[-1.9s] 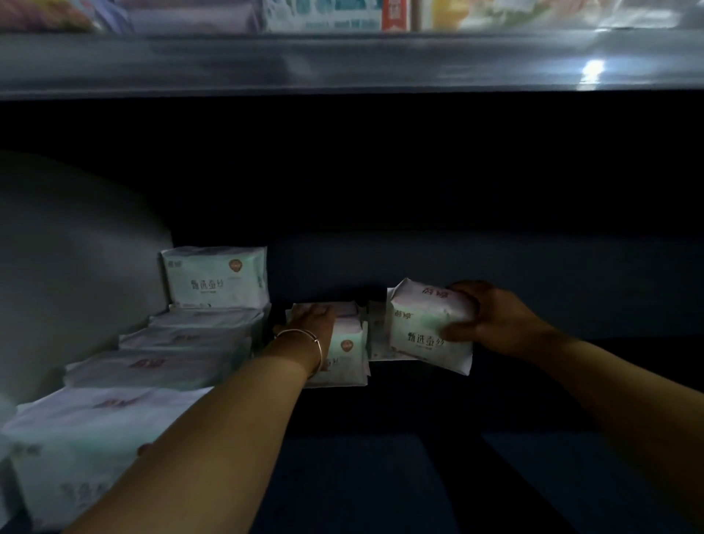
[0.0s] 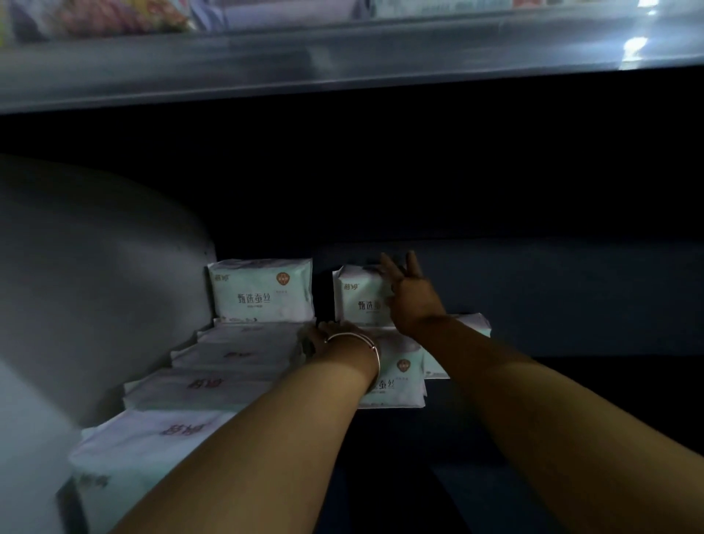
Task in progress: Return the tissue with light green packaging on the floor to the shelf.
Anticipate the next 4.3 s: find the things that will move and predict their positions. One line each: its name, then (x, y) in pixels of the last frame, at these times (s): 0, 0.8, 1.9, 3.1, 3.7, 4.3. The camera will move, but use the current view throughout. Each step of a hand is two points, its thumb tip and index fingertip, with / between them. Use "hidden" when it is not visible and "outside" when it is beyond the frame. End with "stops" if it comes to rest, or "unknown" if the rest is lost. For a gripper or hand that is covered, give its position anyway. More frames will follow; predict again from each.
light green tissue pack: hidden hidden outside hidden hidden (597, 438)
left hand: (357, 381)/(345, 327) outside outside unknown
right hand: (397, 296)/(380, 253) outside outside outside unknown

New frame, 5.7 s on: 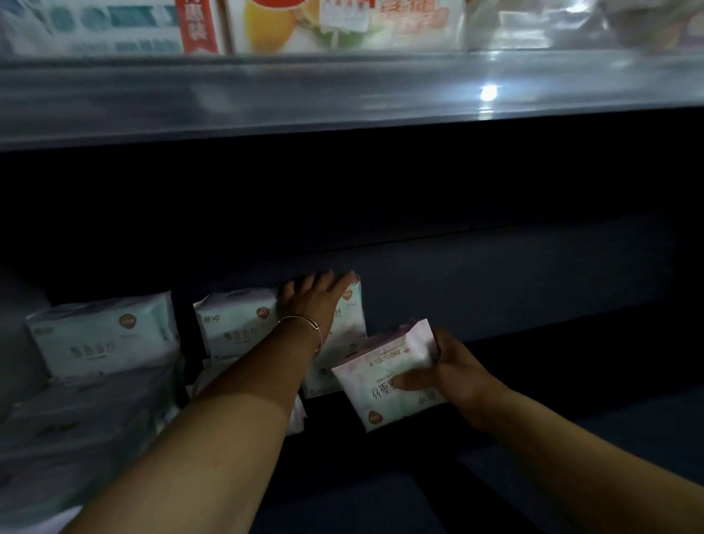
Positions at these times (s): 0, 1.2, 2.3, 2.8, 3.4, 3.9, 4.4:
light green tissue pack: (391, 377) (381, 388) (330, 389) (343, 395) stops
left hand: (320, 327)/(353, 265) (354, 428)/(339, 383) (307, 446)/(308, 434) outside outside outside outside
right hand: (394, 387)/(401, 343) (401, 416)/(407, 344) (353, 406)/(349, 348) outside outside outside outside

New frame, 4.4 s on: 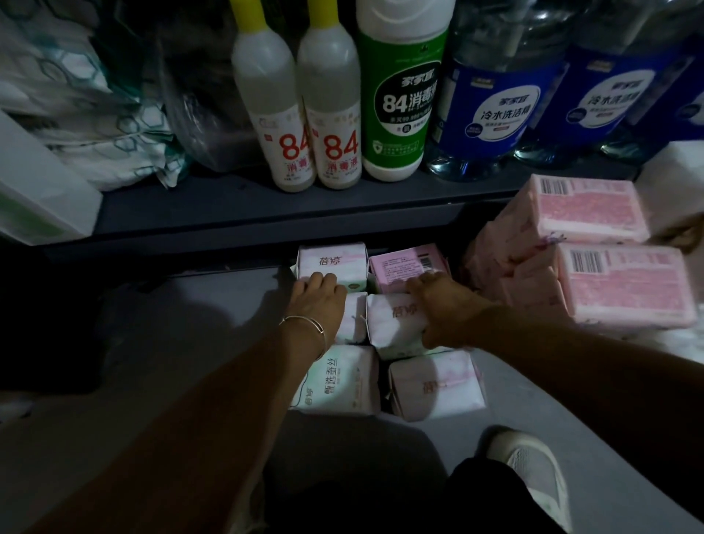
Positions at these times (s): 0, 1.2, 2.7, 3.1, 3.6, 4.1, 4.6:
light green tissue pack: (344, 317) hidden outside hidden hidden hidden hidden
light green tissue pack: (400, 323) hidden hidden outside stops

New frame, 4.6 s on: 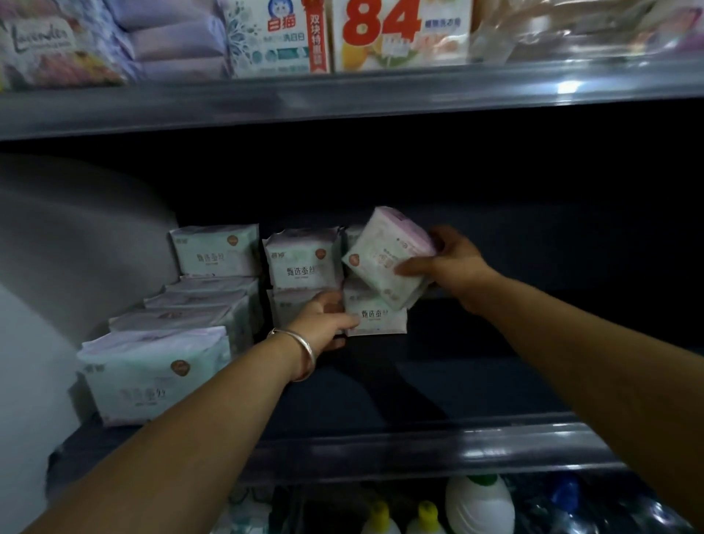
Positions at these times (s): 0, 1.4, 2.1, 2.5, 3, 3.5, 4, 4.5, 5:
light green tissue pack: (389, 257) (375, 256) stops
left hand: (361, 318)/(353, 293) (346, 313)/(357, 302) (395, 346)/(390, 323) (454, 363)/(439, 337) (542, 456)/(514, 409) outside outside outside outside
right hand: (395, 269)/(413, 234) (379, 264)/(388, 250) (426, 346)/(420, 319) (480, 369)/(467, 346) (584, 471)/(550, 420) outside outside outside outside

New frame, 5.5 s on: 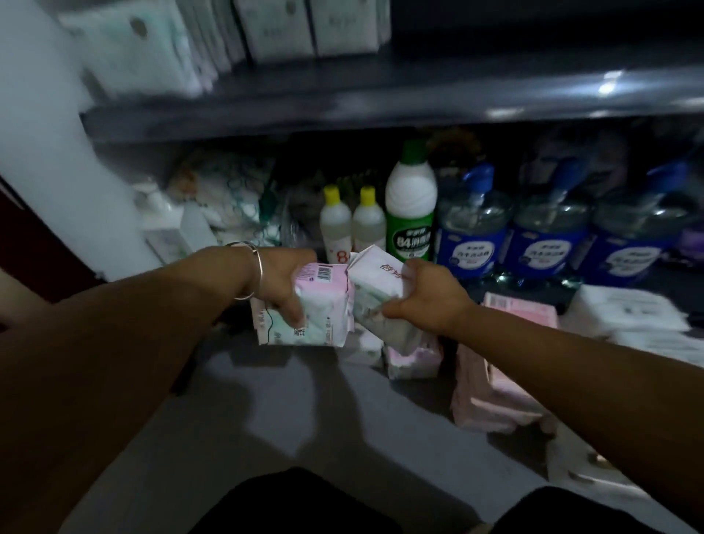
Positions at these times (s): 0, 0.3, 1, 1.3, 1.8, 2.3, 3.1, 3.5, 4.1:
light green tissue pack: (305, 305) (286, 184) outside outside outside outside (269, 9) (262, 24) (270, 47)
light green tissue pack: (387, 297) (408, 194) outside outside outside outside outside outside outside
left hand: (296, 329)/(312, 286) (298, 215)/(309, 171) (263, 11)/outside outside outside outside (265, 25)/outside (256, 46)/outside (260, 57)/(247, 1)
right hand: (372, 313)/(396, 281) (398, 203)/(423, 184) outside outside outside outside outside outside outside

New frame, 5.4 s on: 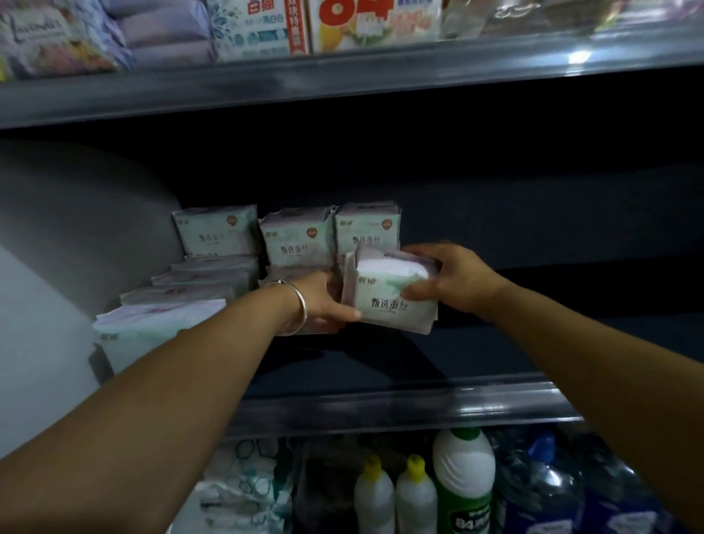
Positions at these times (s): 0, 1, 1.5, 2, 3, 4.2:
light green tissue pack: (391, 290) (370, 296) stops
light green tissue pack: hidden outside outside outside outside (323, 380)
light green tissue pack with pink end: hidden outside outside outside outside (442, 368)
left hand: (361, 318)/(359, 301) (377, 357)/(370, 337) outside/(444, 520) outside outside (327, 386)/(334, 333)
right hand: (400, 295)/(400, 252) (415, 351)/(406, 322) outside/(492, 520) outside outside (458, 375)/(458, 342)

